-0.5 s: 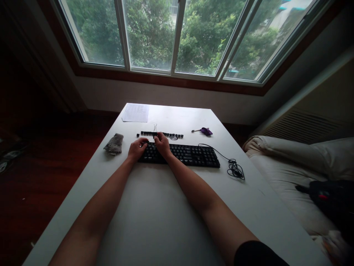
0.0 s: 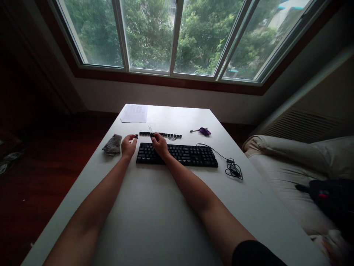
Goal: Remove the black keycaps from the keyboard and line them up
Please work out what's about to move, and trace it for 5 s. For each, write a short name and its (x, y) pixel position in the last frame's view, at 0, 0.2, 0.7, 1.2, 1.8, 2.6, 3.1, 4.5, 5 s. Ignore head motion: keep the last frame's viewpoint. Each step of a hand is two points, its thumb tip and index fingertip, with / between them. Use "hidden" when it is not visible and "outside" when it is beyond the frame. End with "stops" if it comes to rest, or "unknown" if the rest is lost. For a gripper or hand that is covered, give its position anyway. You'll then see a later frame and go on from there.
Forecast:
black keycap: (134, 138) (136, 136) (139, 136) (139, 136) (140, 135) stops
left hand: (136, 139)/(136, 136) (137, 138)/(136, 135) (139, 138)/(140, 135) (139, 137)/(140, 134) (139, 136)/(140, 134) (139, 137)/(141, 134) (138, 136)/(140, 133) (146, 150)/(148, 148) (147, 151)/(149, 149)

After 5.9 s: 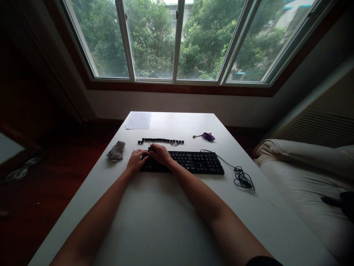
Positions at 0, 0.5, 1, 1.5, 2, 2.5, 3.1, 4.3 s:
black keycap: hidden hidden (150, 156) (149, 155) (148, 153) (140, 150) (144, 143) (144, 142)
left hand: (148, 157)/(149, 154) (148, 157)/(149, 153) (148, 156)/(150, 153) (147, 157)/(149, 153) (146, 155)/(149, 151) (141, 151)/(143, 148) (144, 144)/(145, 143) (145, 142)/(146, 141)

